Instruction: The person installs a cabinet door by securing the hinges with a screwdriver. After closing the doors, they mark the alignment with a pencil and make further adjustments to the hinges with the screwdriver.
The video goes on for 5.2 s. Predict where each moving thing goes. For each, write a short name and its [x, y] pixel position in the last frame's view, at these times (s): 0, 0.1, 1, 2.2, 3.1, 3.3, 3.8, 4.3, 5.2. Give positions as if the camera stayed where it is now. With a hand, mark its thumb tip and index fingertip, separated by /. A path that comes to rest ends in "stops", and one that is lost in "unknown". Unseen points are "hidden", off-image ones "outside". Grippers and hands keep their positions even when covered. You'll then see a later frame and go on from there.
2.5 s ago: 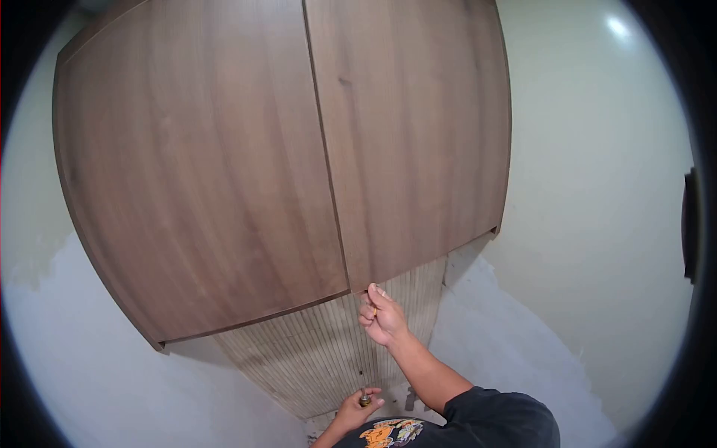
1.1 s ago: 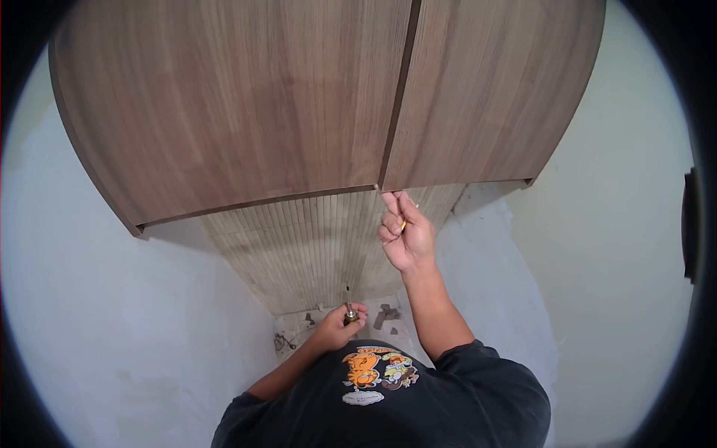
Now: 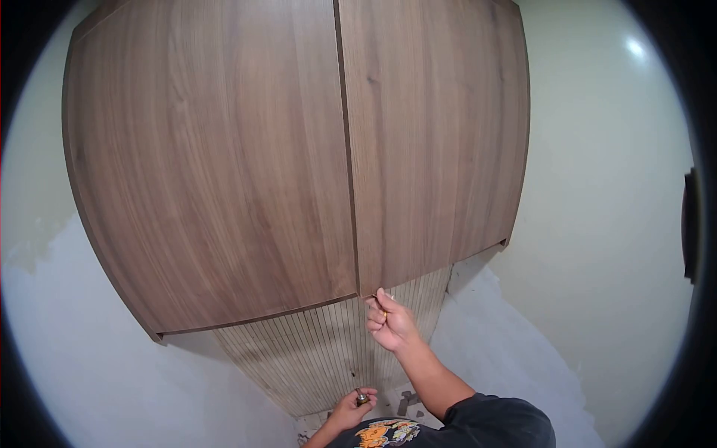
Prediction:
wood-grain cabinet door with a dark knot: [439, 134] [440, 133] [447, 107] [436, 136] [397, 145] [397, 145] [395, 137] [406, 138] [417, 131]
yellow and black screwdriver: [361, 395] [362, 396] [356, 396] [367, 399] [385, 396] [390, 387] [387, 313] [400, 307] [398, 312]
left hand: [374, 402]/[374, 393] [375, 404]/[376, 394] [369, 402]/[368, 393] [380, 406]/[382, 397] [400, 406]/[400, 398] [403, 396]/[404, 390] [386, 297]/[387, 300] [401, 294]/[400, 294] [396, 296]/[396, 299]
right hand: [383, 291]/[380, 296] [383, 292]/[383, 298] [385, 289]/[374, 291] [386, 290]/[384, 299] [400, 296]/[386, 295] [462, 304]/[449, 302] [629, 307]/[634, 299] [630, 311]/[632, 305] [630, 316]/[633, 304]

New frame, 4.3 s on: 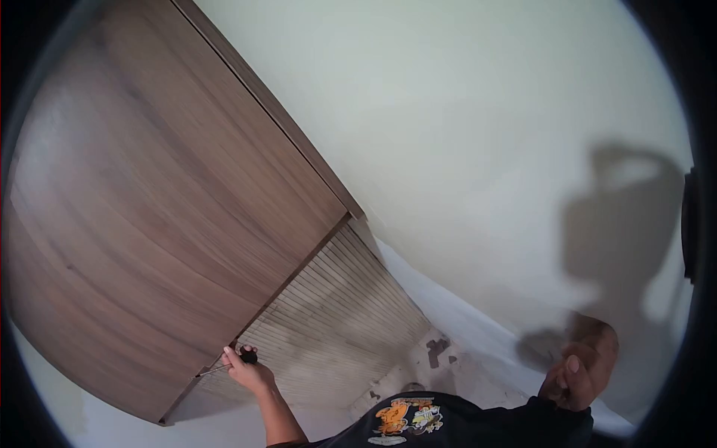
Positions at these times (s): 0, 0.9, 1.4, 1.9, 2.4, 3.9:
wood-grain cabinet door with a dark knot: [174, 190] [182, 170] [179, 169] [179, 186] [175, 242] [192, 216]
yellow and black screwdriver: [232, 360] [234, 362] [234, 361] [255, 381] [286, 408] [300, 389]
left hand: [225, 349]/[231, 345] [222, 353]/[233, 348] [222, 354]/[232, 346] [247, 376]/[236, 365] [279, 413]/[283, 398] [286, 385]/[277, 373]
right hand: [565, 366]/[572, 358] [571, 368]/[579, 347] [574, 363]/[579, 348] [570, 352]/[576, 341] [565, 358]/[577, 338] [572, 232]/[570, 217]

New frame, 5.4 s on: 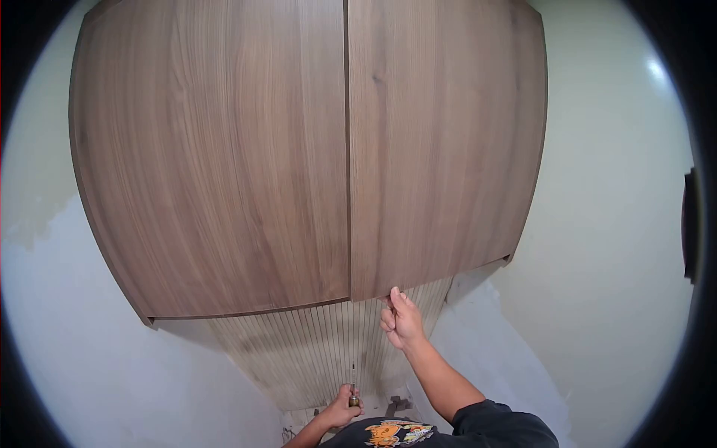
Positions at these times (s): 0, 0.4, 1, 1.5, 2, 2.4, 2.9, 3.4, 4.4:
wood-grain cabinet door with a dark knot: [450, 134] [442, 135] [559, 205] [623, 196] [626, 199] [624, 206] stops
yellow and black screwdriver: [354, 396] [286, 357] [345, 161] [475, 44] [464, 35] hidden hidden hidden hidden
left hand: [360, 408]/[356, 391] [296, 366]/[288, 347] [337, 182]/[321, 142] [475, 42]/[469, 28] [467, 36]/[459, 25] [470, 31]/[461, 21] [475, 31]/[463, 20] [468, 25]/[459, 18] [462, 19]/[456, 29]
right hand: [398, 288]/[390, 299] [393, 290]/[390, 302] [490, 365]/[483, 369] [595, 381]/[582, 386] [618, 387]/[608, 376] [616, 393]/[608, 380] stops

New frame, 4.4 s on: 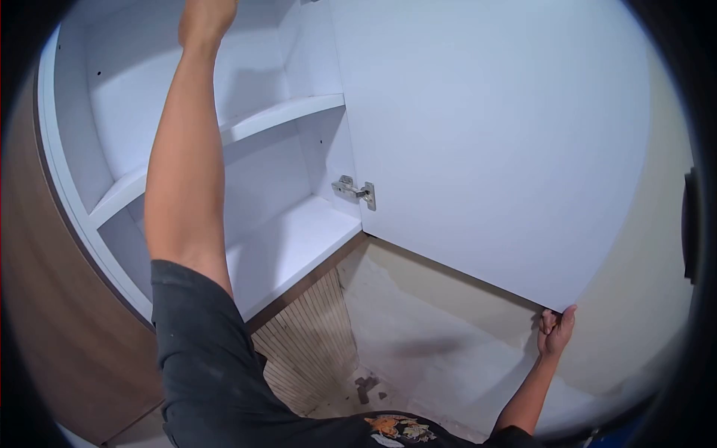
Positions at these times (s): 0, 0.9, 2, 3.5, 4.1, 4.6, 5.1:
wood-grain cabinet door with a dark knot: [499, 129] [231, 141] [221, 137] [244, 131] [287, 127] stops
yellow and black screwdriver: hidden hidden [237, 438] [240, 400] [287, 362] [356, 344] [358, 319]
right hand: [576, 307]/[559, 301] [296, 401]/[286, 401] [259, 361]/[248, 356] [372, 315]/[363, 316] [353, 336]/[346, 334] [355, 347]/[351, 355] [349, 305]/[349, 317]

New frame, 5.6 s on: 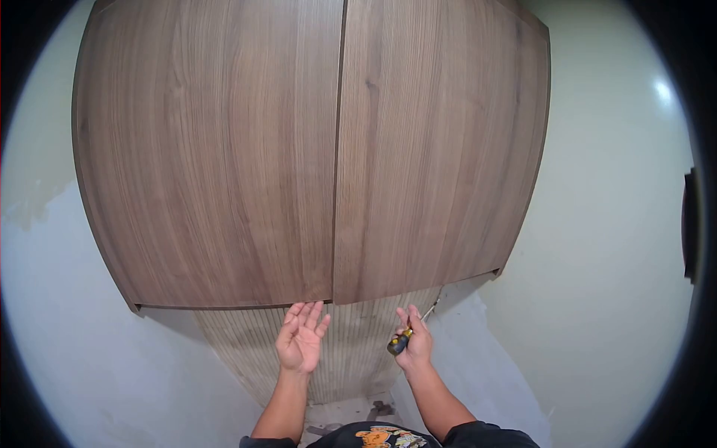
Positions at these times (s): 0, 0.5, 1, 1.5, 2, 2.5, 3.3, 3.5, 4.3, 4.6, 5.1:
wood-grain cabinet door with a dark knot: [446, 140] [446, 137] [449, 139] [438, 142] [430, 141] [451, 162] stops
wood-grain cabinet door: [202, 146] [202, 146] [198, 154] [195, 156] [192, 143] [188, 148] [191, 160] [190, 165] [196, 201] [178, 184] [161, 156]
yellow and black screwdriver: [406, 335] [393, 332] [394, 337] [392, 336] [389, 334] [394, 352] [390, 366] [388, 369] [570, 386] [609, 423] [617, 394]
short yellow pencil: [408, 324] [392, 319] [393, 318] [391, 317] [388, 318] [390, 337] [385, 355] [383, 354] hidden hidden hidden
left hand: [295, 319]/[302, 305] [289, 321]/[296, 306] [290, 326]/[293, 309] [272, 330]/[281, 314] [281, 318]/[285, 308] [299, 308]/[303, 302] [305, 306]/[309, 299] [305, 306]/[309, 300] [297, 305]/[308, 307] [304, 302]/[313, 309] [297, 298]/[305, 295]
right hand: [416, 312]/[411, 307] [400, 305]/[396, 297] [400, 308]/[398, 305] [398, 309]/[397, 308] [395, 308]/[390, 294] [397, 330]/[391, 318] [397, 341]/[381, 336] [396, 341]/[378, 337] [590, 389]/[583, 363] unknown

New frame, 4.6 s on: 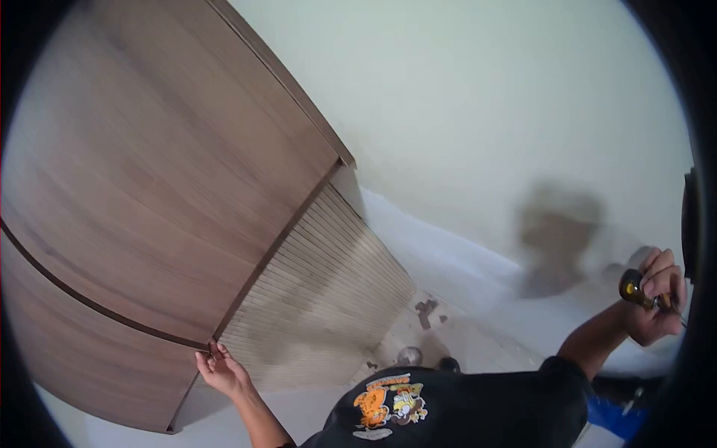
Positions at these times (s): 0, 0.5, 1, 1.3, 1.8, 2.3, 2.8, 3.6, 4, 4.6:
wood-grain cabinet door: [90, 353] [70, 350] [72, 349] [77, 352] [68, 350] [105, 351] [105, 351] [73, 330] stops
yellow and black screwdriver: [650, 297] [644, 257] [634, 263] [631, 266] [639, 265] [504, 280] [266, 387] [193, 389] stops
left hand: [198, 355]/[207, 355] [188, 359]/[195, 347] [187, 359]/[195, 347] [187, 359]/[194, 348] [187, 360]/[196, 352] [206, 366]/[205, 354] [287, 396]/[262, 371] [198, 381]/[191, 377] stops

